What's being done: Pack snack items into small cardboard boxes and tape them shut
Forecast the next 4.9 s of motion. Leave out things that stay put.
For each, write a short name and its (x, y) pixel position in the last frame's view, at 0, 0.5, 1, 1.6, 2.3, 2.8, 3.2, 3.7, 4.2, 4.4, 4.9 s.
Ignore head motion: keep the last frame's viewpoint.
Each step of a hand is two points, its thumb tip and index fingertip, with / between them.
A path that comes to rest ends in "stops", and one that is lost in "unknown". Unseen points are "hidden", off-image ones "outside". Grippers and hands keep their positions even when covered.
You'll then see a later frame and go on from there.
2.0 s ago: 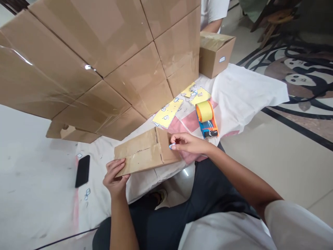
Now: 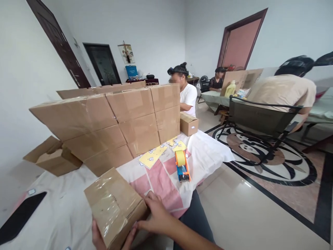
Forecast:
small brown cardboard box: (114, 207) (122, 187) (210, 137) (202, 132) hidden hidden hidden hidden (201, 133) stops
small brown cardboard box: (52, 157) (52, 157) (52, 157) (52, 157) (52, 157) (37, 156) (52, 151) (37, 158) (39, 165) (35, 166) (0, 220)
yellow snack box: hidden hidden hidden hidden (47, 156) (68, 150) (72, 148) (53, 153) (52, 165) (44, 165) (42, 220)
small white label with blue border: (140, 216) (136, 212) (182, 168) (209, 143) hidden hidden hidden hidden hidden hidden (207, 142)
right hand: (133, 236)/(135, 203) (131, 222)/(137, 198) (217, 153)/(218, 149) (209, 143)/(211, 142) (62, 174)/(62, 168) (70, 162)/(69, 149) (72, 155)/(77, 146) (59, 161)/(62, 153) (56, 168)/(60, 159) (53, 174)/(55, 163) (72, 209)/(63, 197)

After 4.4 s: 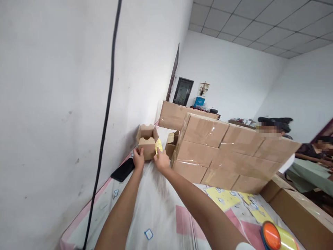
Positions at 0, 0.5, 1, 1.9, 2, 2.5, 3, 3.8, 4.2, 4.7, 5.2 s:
small brown cardboard box: (147, 142) (143, 171) (194, 215) (204, 226) (203, 224) (206, 221) (206, 216) (219, 219) (229, 229) (231, 224) (222, 221)
yellow snack box: (158, 147) (186, 202) (319, 242) (225, 196) (222, 199) (199, 212) (193, 209) (213, 209) hidden hidden hidden
left hand: (143, 148)/(140, 147) (119, 173)/(125, 175) (172, 186)/(171, 192) (197, 217)/(190, 222) (197, 216)/(183, 220) (175, 188)/(170, 202) (179, 185)/(178, 186) (188, 179)/(188, 179) (195, 193)/(193, 187) (211, 234)/(221, 217) (212, 232)/(216, 217)
right hand: (157, 156)/(158, 148) (190, 207)/(184, 189) outside (245, 213)/(237, 195) (243, 212)/(232, 194) (219, 222)/(204, 203) (210, 219)/(208, 212) (265, 243)/(234, 210) (245, 219)/(237, 209) (238, 217)/(232, 205) (246, 219)/(231, 211)

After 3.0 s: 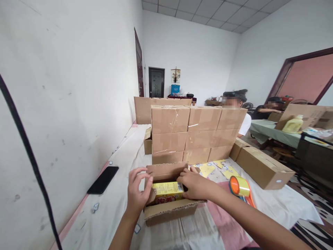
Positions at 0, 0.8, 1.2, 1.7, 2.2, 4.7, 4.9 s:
small brown cardboard box: (171, 195) (187, 192) (199, 195) (201, 190) (192, 191) (216, 190) (216, 190)
yellow snack box: (166, 192) (183, 185) hidden hidden hidden hidden hidden
orange and blue tape dispenser with yellowish roll: (241, 190) (241, 190) (241, 190) (241, 190) (241, 190) (246, 196) (245, 197)
left hand: (149, 177)/(149, 178) (162, 168)/(165, 167) (169, 177)/(169, 172) (187, 204)/(193, 188) (187, 202)/(190, 189) unknown
right hand: (184, 193)/(182, 189) (218, 195)/(200, 179) (211, 182)/(206, 177) (207, 182)/(202, 175) (211, 182)/(201, 180) (241, 184)/(245, 178) (238, 187)/(240, 179)

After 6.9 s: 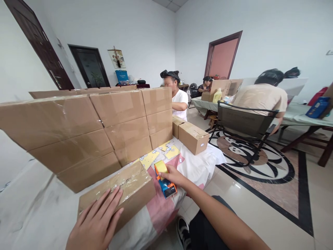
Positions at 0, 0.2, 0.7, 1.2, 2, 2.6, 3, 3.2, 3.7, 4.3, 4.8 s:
orange and blue tape dispenser with yellowish roll: (164, 178) (164, 179) (162, 181) (157, 204) (172, 172) (169, 172) (165, 183) (169, 191) (169, 191) (168, 195) (170, 195)
strip of clear tape: hidden hidden hidden hidden (169, 200) (166, 202) (162, 211) hidden hidden hidden hidden
left hand: (121, 212)/(122, 190) (121, 211)/(122, 189) (121, 211)/(122, 189) (150, 220)/(153, 213) (171, 208)/(172, 221) (166, 213)/(167, 229) (164, 213)/(165, 227) (167, 222)/(166, 233) (168, 220)/(171, 224) (170, 228)/(168, 230) (172, 221)/(170, 227)
right hand: (157, 175)/(159, 172) (158, 174)/(159, 171) (159, 178)/(160, 174) (155, 218)/(151, 209) (178, 156)/(172, 164) (172, 167)/(166, 172) (167, 168)/(164, 175) (172, 166)/(164, 180) (168, 166)/(164, 173) (172, 171)/(169, 175) (172, 172)/(170, 176)

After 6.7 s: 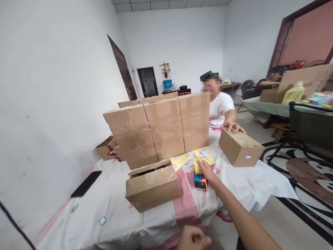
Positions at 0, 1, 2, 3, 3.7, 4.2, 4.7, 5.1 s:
small brown cardboard box: (153, 185) (153, 185) (150, 180) (146, 183) (146, 182) (145, 180) (150, 181) (150, 181)
orange and blue tape dispenser with yellowish roll: (200, 174) (196, 169) stops
strip of clear tape: hidden (172, 211) (161, 178) (149, 184) (145, 174) (147, 172) (155, 177) (155, 177)
left hand: (208, 233)/(204, 245) (173, 213)/(172, 206) (148, 188)/(149, 173) (146, 188)/(146, 173) (147, 189)/(140, 168) (143, 188)/(149, 181) (143, 191)/(150, 184) (146, 190)/(150, 180)
right hand: (197, 158)/(198, 164) (175, 208)/(180, 215) (154, 180)/(160, 180) (143, 186)/(145, 187) (141, 171)/(144, 172) (146, 168)/(152, 171) (189, 144)/(191, 144) (208, 154)/(208, 155)

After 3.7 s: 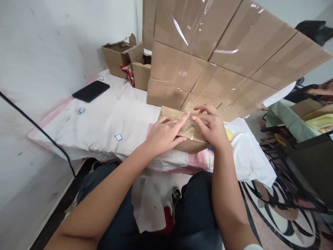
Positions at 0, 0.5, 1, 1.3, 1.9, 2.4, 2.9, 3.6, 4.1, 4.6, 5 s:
small white label with blue border: hidden hidden hidden hidden hidden (210, 118) (223, 125) (210, 152) (210, 155) (196, 156) (186, 161)
strip of clear tape: (190, 123) (187, 121) (195, 130) (195, 130) (195, 130) (195, 130) (196, 133) (188, 131) (188, 132) (189, 131) (182, 132)
left hand: (185, 138)/(190, 113) (184, 135)/(189, 131) (182, 138)/(190, 135) (181, 137)/(191, 131) (178, 138)/(186, 137) (179, 140)/(187, 138) (181, 140)/(188, 138) (179, 143)/(173, 133) (180, 144)/(176, 134) (179, 140)/(173, 126) (187, 170)/(181, 145)
right hand: (193, 118)/(188, 120) (187, 115)/(190, 121) (235, 114)/(237, 116) (235, 133)/(233, 133) (221, 115)/(213, 119) (211, 116)/(212, 118) (221, 124)/(223, 121) (210, 153)/(212, 145) (208, 155)/(213, 145) (197, 155)/(201, 145) (187, 160)/(194, 152)

